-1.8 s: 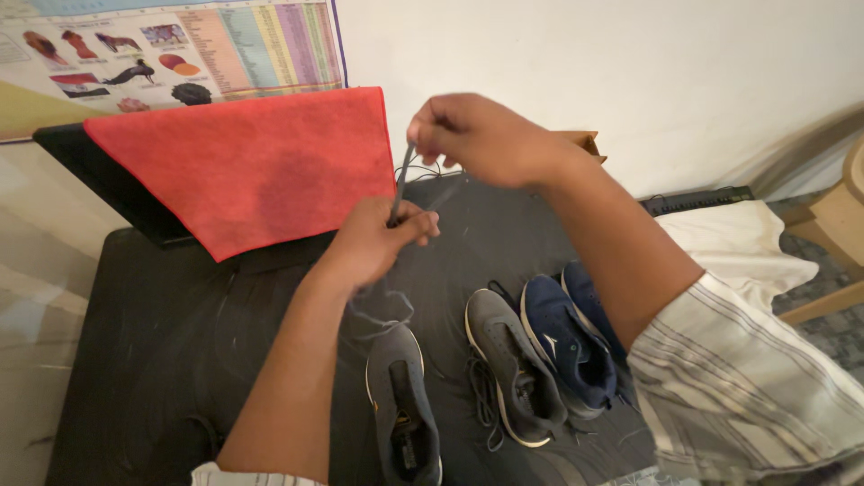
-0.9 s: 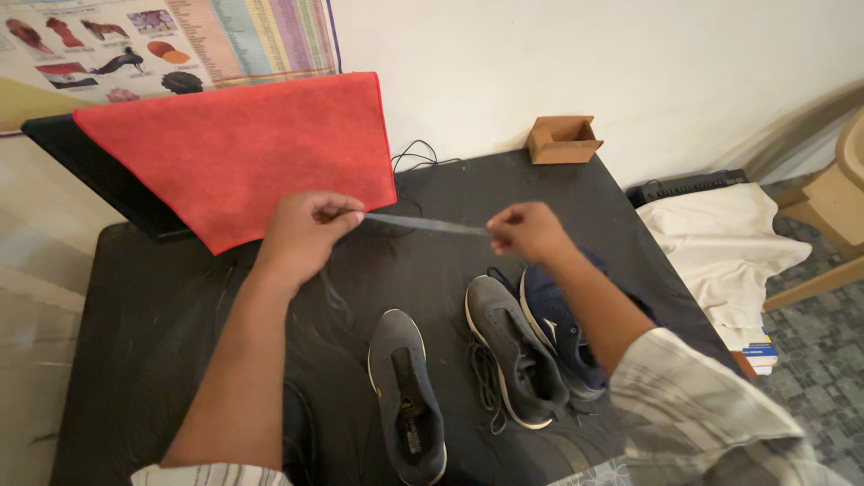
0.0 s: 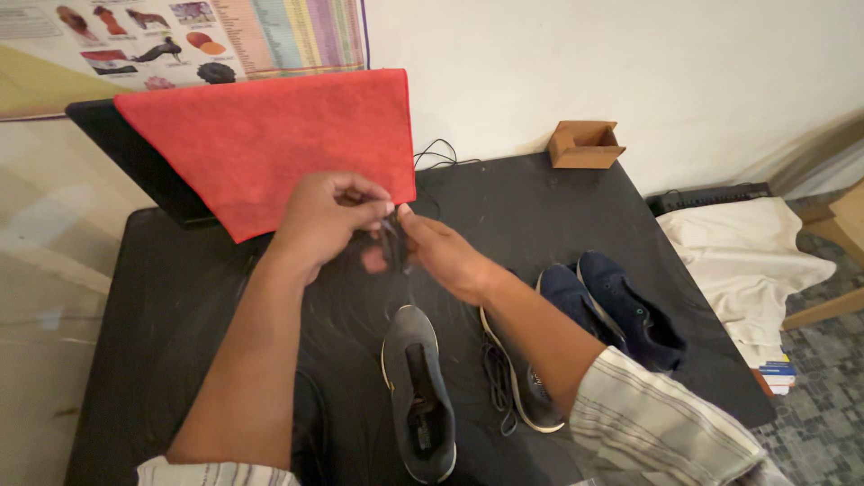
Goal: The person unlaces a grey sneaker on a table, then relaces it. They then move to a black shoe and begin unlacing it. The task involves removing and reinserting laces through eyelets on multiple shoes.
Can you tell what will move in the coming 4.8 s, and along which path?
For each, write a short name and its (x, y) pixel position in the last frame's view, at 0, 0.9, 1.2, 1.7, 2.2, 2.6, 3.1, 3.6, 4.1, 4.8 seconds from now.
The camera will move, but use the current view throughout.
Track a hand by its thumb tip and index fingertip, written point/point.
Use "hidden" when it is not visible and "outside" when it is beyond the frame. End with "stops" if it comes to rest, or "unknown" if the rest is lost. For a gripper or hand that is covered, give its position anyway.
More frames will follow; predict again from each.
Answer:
grey shoelace: (393, 243) (395, 237) (379, 208) (374, 291) (375, 373) (385, 374) (416, 359) (419, 384) (443, 374) (450, 371)
grey sneaker: (419, 392) (419, 392) (419, 392) (419, 392) (419, 392) (419, 392) (419, 392) (480, 336) (496, 344) (492, 357)
left hand: (385, 207)/(386, 203) (388, 233)/(390, 227) (361, 164)/(361, 154) (354, 215)/(354, 210) (355, 306)/(361, 302) (380, 318)/(386, 304) (396, 299)/(406, 293) (405, 334)/(411, 324) (448, 321)/(453, 305) (439, 310)/(439, 295)
right hand: (408, 210)/(375, 236) (392, 248)/(382, 238) (378, 225)/(358, 235) (384, 342)/(370, 359) (386, 406)/(380, 427) (394, 410)/(388, 430) (432, 393)/(422, 412) (441, 409)/(437, 427) (443, 403)/(436, 419) (456, 409)/(454, 418)

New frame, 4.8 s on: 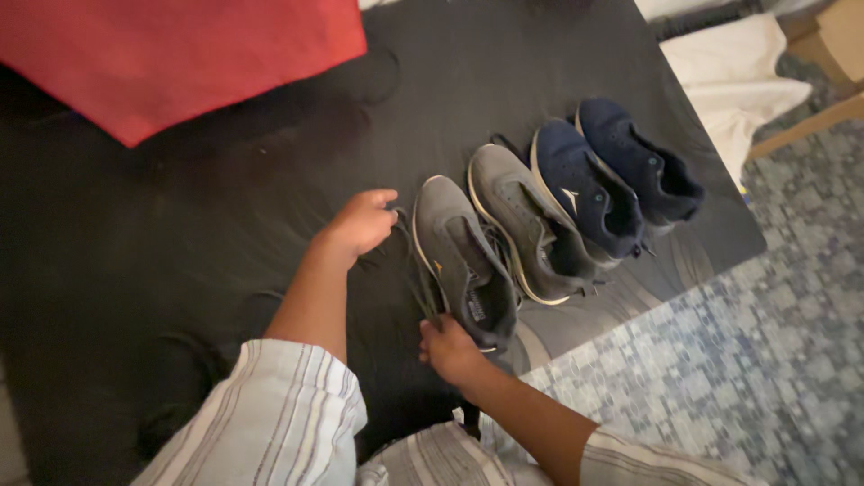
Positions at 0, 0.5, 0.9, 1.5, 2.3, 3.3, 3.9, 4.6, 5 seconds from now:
grey shoelace: (420, 277) (422, 269) (334, 376) stops
black shoe: (254, 317) (254, 317) (254, 317) (279, 402) (273, 365) (275, 356) (280, 345) (287, 336) (284, 335)
black shoelace: hidden hidden (270, 400) (270, 400) (256, 354) (274, 338) (277, 319) (293, 312) (290, 311)
left hand: (394, 215)/(395, 195) (319, 242)/(324, 229) (260, 350)/(258, 334) (209, 431)/(202, 420) (259, 406)/(236, 363) (244, 342)/(251, 324) (284, 344)/(281, 324) (286, 326)/(280, 317) (280, 325)/(270, 317)
right hand: (424, 322)/(423, 329) (409, 349)/(433, 304) (375, 363)/(390, 322) (293, 418)/(313, 370) (299, 382)/(298, 325) (302, 353)/(305, 343) (284, 319)/(289, 311) (319, 324)/(314, 310) (309, 309)/(313, 303)

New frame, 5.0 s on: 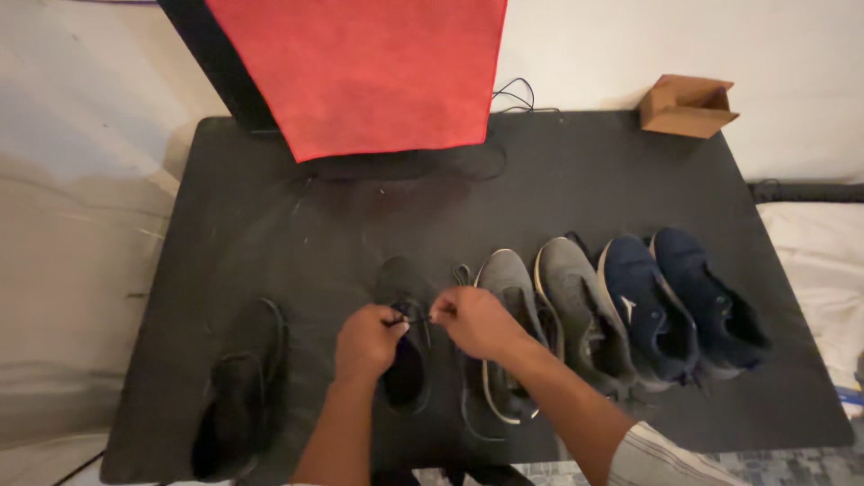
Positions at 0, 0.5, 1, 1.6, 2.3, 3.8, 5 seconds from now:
black shoe: (404, 335) (405, 347) (402, 348) (397, 350) (398, 352) (368, 389) (368, 389)
black shoelace: (416, 316) (413, 305) (423, 287) (417, 328) (418, 326) (369, 304) (401, 344)
left hand: (405, 325)/(397, 317) (404, 330)/(398, 327) (408, 331)/(404, 326) (404, 336)/(404, 331) (409, 339)/(409, 333) (345, 327)/(340, 323) (356, 326)/(347, 318)
right hand: (437, 317)/(439, 314) (428, 280)/(426, 287) (450, 243)/(445, 251) (451, 304)/(457, 271) (426, 319)/(433, 326) (362, 248)/(379, 266) (437, 363)/(436, 362)

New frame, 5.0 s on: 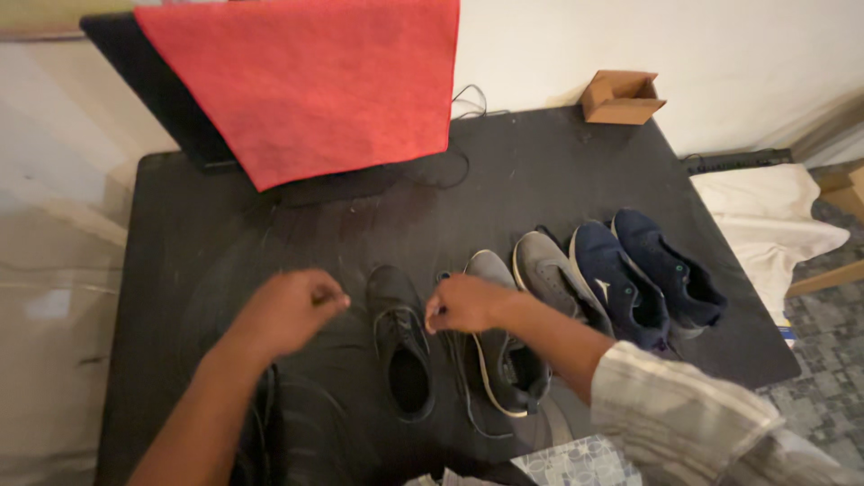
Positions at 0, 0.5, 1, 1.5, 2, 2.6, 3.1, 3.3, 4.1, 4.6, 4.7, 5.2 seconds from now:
black shoe: (401, 343) (401, 343) (404, 352) (398, 326) (416, 322) (417, 331) (414, 335) (415, 341) (413, 332) stops
left hand: (347, 302)/(335, 296) (357, 345)/(352, 339) (414, 414)/(430, 387) (380, 319)/(377, 309) (404, 325)/(408, 316) (399, 317)/(397, 316) (409, 343)/(404, 342) (408, 336)/(397, 332) (353, 262)/(352, 261) (277, 241)/(282, 243) (256, 231)/(267, 243) (291, 258)/(286, 238)
right hand: (432, 328)/(430, 328) (436, 285)/(448, 293) (336, 311)/(316, 291) (413, 324)/(410, 312) (413, 330)/(420, 320) (415, 331)/(418, 316) (417, 330)/(414, 321) (418, 338)/(419, 327) (413, 319)/(415, 312) (462, 255)/(462, 256) (478, 239)/(487, 250) (527, 267)/(536, 263)

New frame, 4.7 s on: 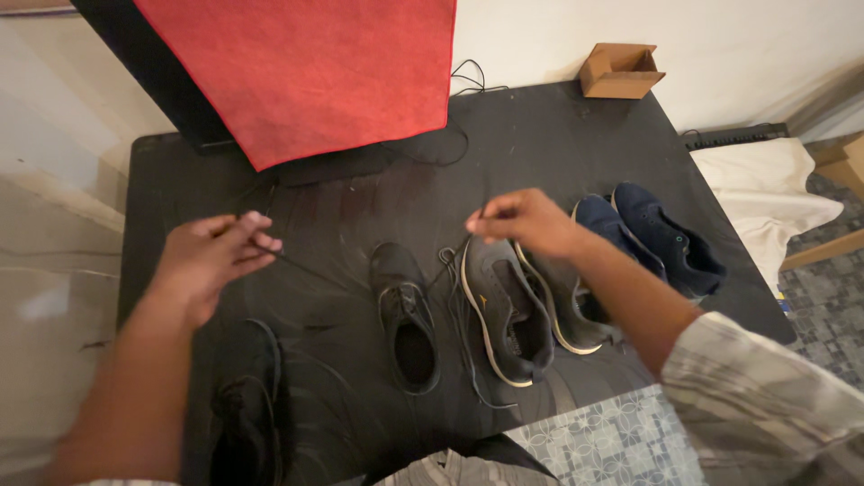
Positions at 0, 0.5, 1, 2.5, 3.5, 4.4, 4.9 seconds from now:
black shoelace: (385, 293) (400, 302) (402, 306) (398, 314) (399, 305) (413, 299) (389, 301)
left hand: (252, 218)/(264, 230) (288, 245)/(284, 226) (315, 312)/(306, 306) (389, 319)/(387, 315) (385, 313)/(384, 311) (382, 316)/(380, 316) (377, 315)/(375, 314)
right hand: (475, 227)/(484, 238) (525, 256)/(534, 251) (421, 330)/(424, 302) (435, 327)/(408, 317) (429, 314)/(413, 309) (443, 303)/(440, 299) (410, 321)/(402, 311)

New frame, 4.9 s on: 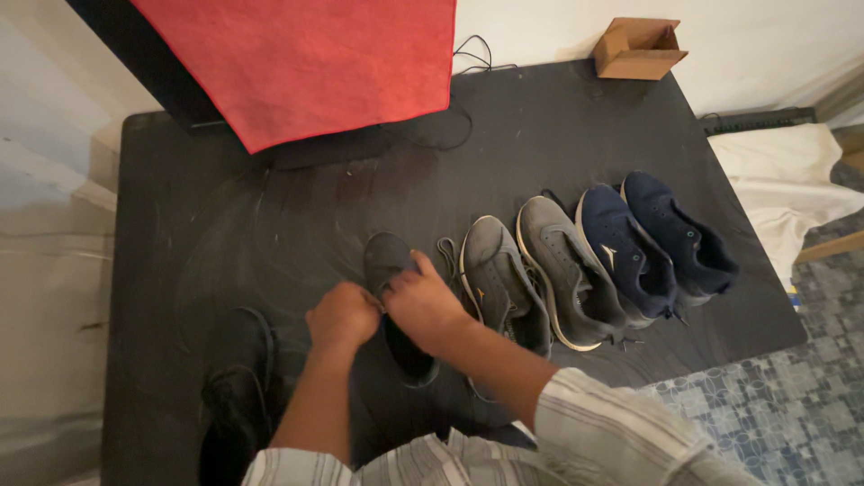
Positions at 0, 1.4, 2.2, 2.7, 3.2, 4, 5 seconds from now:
black shoelace: (386, 294) (381, 288) (413, 280) (415, 277) (408, 302) (413, 288) (424, 286)
left hand: (375, 307)/(374, 306) (371, 303)/(366, 303) (375, 308)/(374, 307) (380, 303)/(377, 299) (416, 349)/(423, 351) (403, 313)/(395, 301) (409, 303)/(410, 307)
right hand: (407, 315)/(399, 305) (402, 320)/(392, 293) (456, 255)/(453, 254) (451, 246)/(446, 245) (427, 411)/(421, 400) (463, 402)/(463, 399) (428, 311)/(438, 298)

